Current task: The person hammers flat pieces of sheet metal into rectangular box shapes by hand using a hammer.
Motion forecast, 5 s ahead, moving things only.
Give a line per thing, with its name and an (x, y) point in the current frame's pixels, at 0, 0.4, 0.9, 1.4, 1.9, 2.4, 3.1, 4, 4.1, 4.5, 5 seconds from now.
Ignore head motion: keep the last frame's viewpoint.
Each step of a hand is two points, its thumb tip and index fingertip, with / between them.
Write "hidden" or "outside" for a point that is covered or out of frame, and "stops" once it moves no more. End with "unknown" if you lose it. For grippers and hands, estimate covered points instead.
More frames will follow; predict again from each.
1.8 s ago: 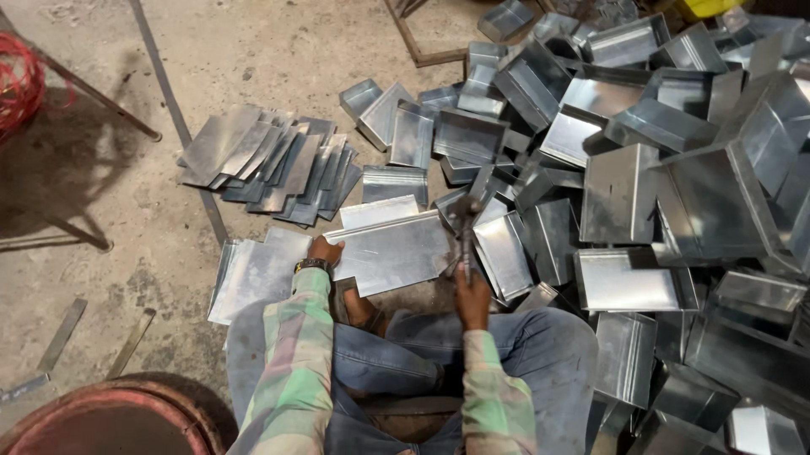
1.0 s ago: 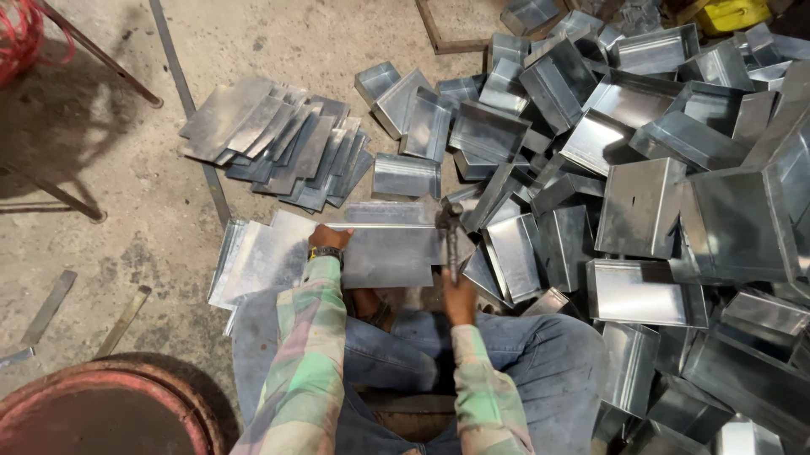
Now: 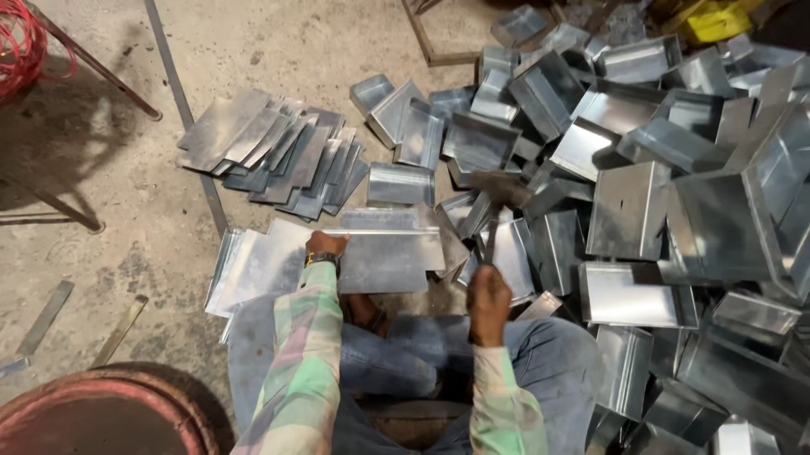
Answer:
hammer: (494, 221) (593, 254) (556, 214) (455, 240) (490, 224) (481, 220) (685, 251) (679, 282) (582, 256) (515, 209) (438, 240)
right hand: (487, 264)/(474, 279) (517, 264)/(500, 259) (522, 258)/(503, 259) (462, 266)/(462, 276) (470, 259)/(464, 264) (468, 261)/(462, 275) (584, 271)/(552, 248) (561, 276)/(551, 255) (506, 272)/(510, 261) (496, 261)/(486, 270) (445, 271)/(447, 277)

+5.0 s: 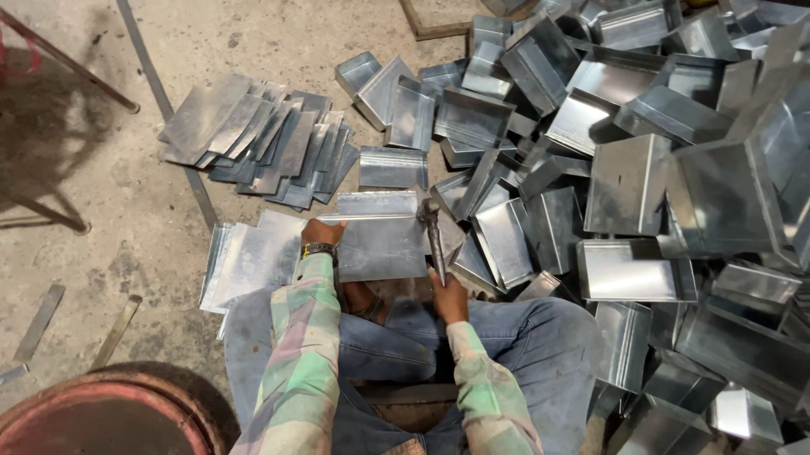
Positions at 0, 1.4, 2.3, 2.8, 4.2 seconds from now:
hammer: (434, 238) (443, 241) (486, 214) (469, 219) (470, 206)
right hand: (442, 269)/(445, 274) (445, 270)/(442, 282) (472, 271)/(460, 277) (462, 268)/(458, 279) (461, 264)/(476, 238)

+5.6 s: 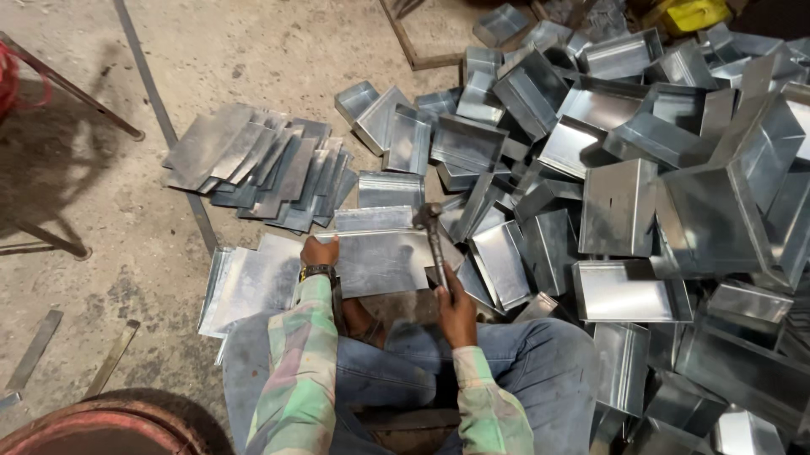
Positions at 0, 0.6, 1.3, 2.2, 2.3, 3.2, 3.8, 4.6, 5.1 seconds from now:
hammer: (435, 246) (476, 231) (499, 225) (433, 257) (431, 259) (460, 243) (651, 305) (661, 277) (469, 220)
notched flat metal sheet: (381, 254) (422, 245) (390, 239) (360, 224) (361, 226) (360, 224) stops
left hand: (342, 234)/(317, 240) (455, 297)/(442, 299) (370, 242)/(327, 205) (331, 233)/(294, 241) (332, 233)/(293, 237) (333, 230)/(298, 231) (332, 227)/(295, 229) stops
right hand: (440, 286)/(448, 261) (471, 273)/(482, 249) (487, 270)/(502, 247) (434, 293)/(441, 287) (431, 295)/(437, 306) (443, 285)/(442, 292) (549, 305)/(524, 279) (582, 278)/(547, 258) (464, 269)/(456, 285)

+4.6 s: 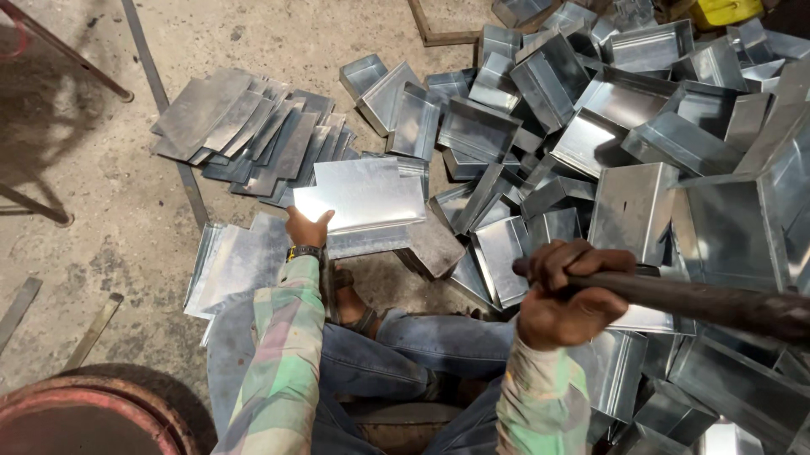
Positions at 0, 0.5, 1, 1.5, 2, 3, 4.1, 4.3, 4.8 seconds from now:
hammer: (690, 301) (479, 218) (440, 237) (624, 258) (600, 226) (531, 233) (453, 227) (440, 243) (445, 240)
right hand: (606, 295)/(568, 269) (471, 267)/(461, 283) (440, 272)/(441, 283) (524, 273)/(504, 262) (538, 278)/(520, 277) (483, 276)/(471, 282) (447, 278)/(442, 286) (443, 278)/(446, 279) (447, 279)/(441, 288)

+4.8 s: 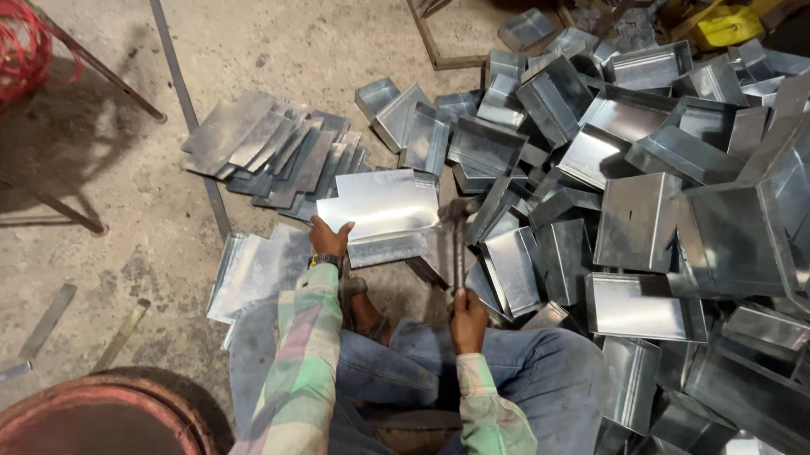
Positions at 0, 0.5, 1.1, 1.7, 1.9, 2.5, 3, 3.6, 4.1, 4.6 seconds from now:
hammer: (458, 246) (462, 252) (491, 232) (454, 249) (447, 259) (468, 261) stops
notched flat metal sheet: (382, 216) (378, 217) (382, 218) (385, 220) (385, 215) (333, 183) (293, 169) (281, 168) stops
notched flat metal sheet: (265, 273) (265, 273) (265, 273) (265, 273) (265, 273) (265, 273) (265, 273) (336, 271) (333, 268) (346, 250)
left hand: (356, 219)/(320, 214) (352, 221)/(319, 218) (357, 222)/(323, 218) (359, 224)/(319, 219) (358, 222)/(324, 219) (287, 209)/(283, 216) (276, 210)/(249, 215) (306, 239)/(289, 238) (302, 243)/(296, 241) (307, 213)/(304, 211)
right hand: (460, 285)/(454, 294) (462, 285)/(461, 289) (475, 283)/(470, 290) (453, 297)/(457, 299) (446, 296)/(451, 301) (464, 295)/(470, 300) stops

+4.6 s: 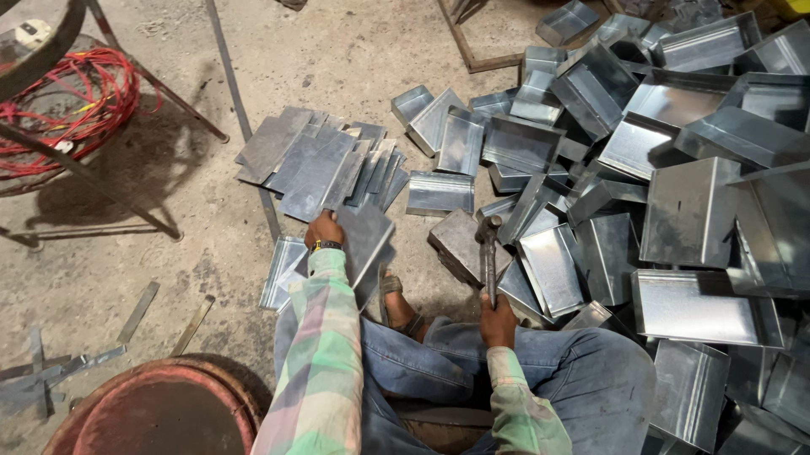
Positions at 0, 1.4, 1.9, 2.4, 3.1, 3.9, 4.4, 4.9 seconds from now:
hammer: (490, 258) (481, 256) (487, 260) (738, 287) (631, 223) (707, 260) (482, 239) (553, 254)
notched flat metal sheet: (352, 248) (430, 233) (417, 242) (399, 231) (398, 233) (393, 229) stops
left hand: (333, 215)/(332, 213) (389, 231)/(350, 221) (392, 240)/(358, 236) (372, 234)/(340, 231) (370, 232)/(339, 230) stops
right hand: (485, 293)/(489, 302) (472, 294)/(471, 306) (484, 295)/(481, 307) (594, 311)/(571, 284) (554, 289)/(534, 281) (571, 300)/(545, 282) (484, 285)/(481, 302) (491, 297)/(501, 296)

